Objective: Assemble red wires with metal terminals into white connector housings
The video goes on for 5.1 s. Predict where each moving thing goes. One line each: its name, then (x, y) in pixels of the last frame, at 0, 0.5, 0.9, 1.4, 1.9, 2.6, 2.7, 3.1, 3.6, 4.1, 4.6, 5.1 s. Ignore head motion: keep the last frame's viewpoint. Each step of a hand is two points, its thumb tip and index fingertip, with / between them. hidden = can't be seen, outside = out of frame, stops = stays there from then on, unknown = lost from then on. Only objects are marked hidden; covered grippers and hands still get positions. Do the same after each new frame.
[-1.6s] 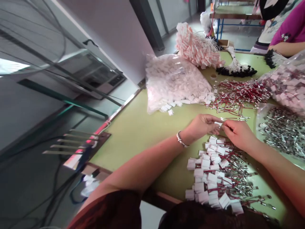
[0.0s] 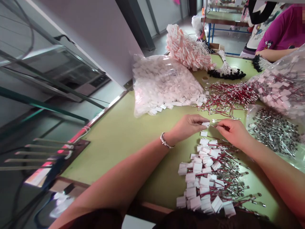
white connector housing: (206, 125) (206, 124) (208, 128) (208, 135) (208, 135) (208, 135) (208, 135) (208, 135) (208, 135) (208, 135) hidden hidden
white connector housing: hidden hidden hidden hidden hidden (185, 113) (193, 114) (206, 121) (207, 123) (209, 125) (210, 130) (208, 135)
red wire with metal terminals: (216, 125) (217, 125) (215, 128) (217, 136) (221, 137) (221, 137) (221, 137) hidden hidden hidden hidden hidden
red wire with metal terminals: hidden hidden (225, 120) (225, 120) (222, 121) (236, 115) (226, 114) (217, 125) (216, 125) (217, 125) (216, 130) (220, 136)
left hand: (208, 127)/(210, 123) (206, 127)/(210, 124) (210, 131)/(212, 128) (183, 103)/(184, 104) (183, 109)/(185, 106) (187, 111)/(186, 112) (194, 110)/(193, 112) (205, 119)/(206, 117) (206, 119)/(208, 121) (210, 122)/(207, 124) (213, 129)/(212, 131) (186, 106)/(184, 102)
right hand: (218, 128)/(216, 131) (219, 126)/(216, 129) (216, 129)/(215, 133) (215, 135)/(215, 141) (223, 124)/(223, 125) (233, 111)/(236, 115) (229, 116)/(230, 119) (217, 128)/(218, 133) (221, 126)/(220, 131) (223, 126)/(223, 132) (217, 131)/(218, 135) (224, 121)/(221, 123)

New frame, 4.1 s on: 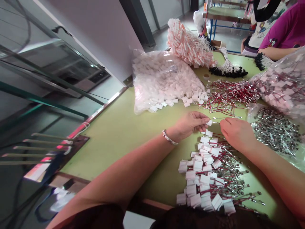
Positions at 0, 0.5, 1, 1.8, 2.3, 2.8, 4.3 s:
white connector housing: (210, 123) (211, 129) (209, 133) (209, 133) (209, 133) (209, 133) hidden
white connector housing: hidden hidden hidden hidden (195, 106) (209, 119) (210, 131)
red wire with metal terminals: (217, 123) (217, 129) (221, 134) hidden hidden hidden hidden
red wire with metal terminals: hidden (225, 118) (223, 117) (223, 120) (231, 120) (218, 124) (220, 135)
left hand: (211, 120)/(208, 122) (214, 128)/(213, 129) (187, 104)/(184, 100) (186, 108)/(191, 106) (195, 107)/(198, 103) (208, 118)/(208, 117) (187, 104)/(187, 107)
right hand: (224, 125)/(223, 130) (218, 129)/(219, 133) (224, 119)/(222, 122) (224, 124)/(221, 122) (227, 119)/(227, 119) (218, 126)/(219, 130) (226, 120)/(225, 122)

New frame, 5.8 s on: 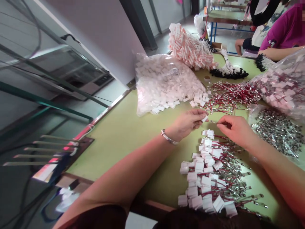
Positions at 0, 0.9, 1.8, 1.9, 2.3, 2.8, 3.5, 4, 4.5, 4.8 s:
white connector housing: (205, 118) (210, 122) (215, 130) (218, 127) (212, 135) hidden hidden hidden hidden hidden
red wire with metal terminals: (217, 123) (217, 126) (219, 132) (225, 129) hidden hidden hidden hidden hidden hidden
bunch of wired white connectors: (212, 176) (212, 176) (212, 176) (212, 176) (212, 176) (219, 177) (213, 165) (222, 143) (260, 120) (297, 134)
left hand: (208, 116)/(208, 116) (212, 119)/(210, 119) (217, 134)/(214, 132) (216, 130)/(216, 126) (207, 225)/(211, 164) (218, 206)/(217, 167) (216, 171)/(209, 153) (181, 134)/(184, 124) (197, 110)/(199, 110) (266, 88)/(261, 90)
right hand: (218, 125)/(219, 128) (218, 126)/(221, 133) (216, 135)/(220, 141) (221, 130)/(222, 135) (216, 133)/(220, 142) (230, 211)/(211, 153) (217, 186)/(211, 144) (229, 163)/(223, 129) (260, 143)/(246, 134) (292, 161)/(276, 144)

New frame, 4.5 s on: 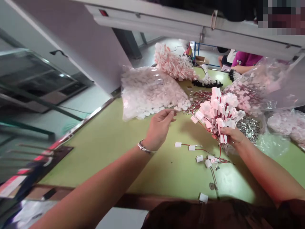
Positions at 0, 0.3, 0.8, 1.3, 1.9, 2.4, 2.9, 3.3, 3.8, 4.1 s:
bunch of wired white connectors: (218, 116) (240, 122) (286, 127) outside (277, 113) (285, 120) (282, 119) (284, 119) (262, 113) (252, 117)
clear bag of wired connectors: (255, 88) (255, 88) (270, 93) (260, 95) (246, 98) (245, 103) (245, 104) (244, 105) (254, 105) (253, 111)
left hand: (176, 111)/(178, 112) (222, 94)/(222, 96) (267, 87)/(275, 81) unknown
right hand: (219, 131)/(214, 128) (236, 139)/(231, 132) (277, 141)/(269, 134) (302, 128)/(285, 122) (270, 120)/(266, 118) (277, 123)/(272, 121) (275, 125)/(271, 122) (275, 125)/(270, 123) (251, 122)/(248, 120) (246, 120)/(243, 119)

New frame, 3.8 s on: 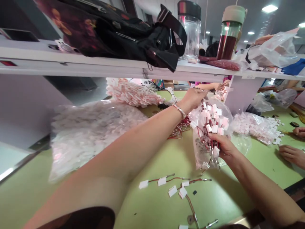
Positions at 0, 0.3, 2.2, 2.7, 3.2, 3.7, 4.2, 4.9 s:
clear bag of wired connectors: (211, 118) (211, 124) (210, 103) (211, 105) (208, 107) stops
white connector with red wire: hidden hidden (174, 134) (183, 132) (171, 139) (156, 157) (140, 176) (146, 164)
white connector with red wire: hidden hidden (206, 139) (206, 139) (206, 139) (202, 142) (195, 153) (201, 161)
white connector with red wire: hidden hidden (204, 149) (204, 149) (204, 149) (204, 149) (196, 153) hidden
left hand: (208, 91)/(207, 100) (215, 104)/(209, 112) (192, 87)/(193, 81) (184, 133)/(183, 135) (174, 131)/(177, 132) (162, 170)/(164, 165) (151, 156)/(153, 163) (151, 164)/(152, 166)

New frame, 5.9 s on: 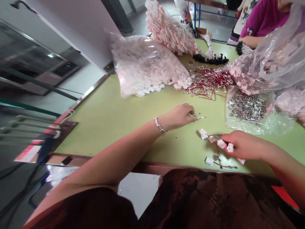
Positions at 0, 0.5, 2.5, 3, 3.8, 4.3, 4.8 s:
clear bag of wired connectors: (264, 66) (264, 66) (271, 59) (285, 67) (265, 67) stops
pile of red wires: (210, 80) (210, 80) (210, 80) (212, 80) (215, 80) (206, 89) (206, 92)
white connector with red wire: (193, 117) (199, 112) hidden hidden hidden hidden hidden
white connector with red wire: (203, 133) (209, 125) hidden hidden hidden hidden hidden
white connector with red wire: (212, 139) (219, 137) hidden hidden hidden hidden hidden
white connector with red wire: (194, 116) (200, 111) hidden hidden hidden hidden hidden
left hand: (196, 118)/(193, 116) (199, 113)/(200, 118) outside/(286, 102) unknown
right hand: (227, 148)/(229, 152) (222, 145)/(224, 148) (281, 83)/(279, 80) outside/(299, 60) (260, 80)/(255, 78) (215, 78)/(214, 82) (198, 76)/(192, 75)

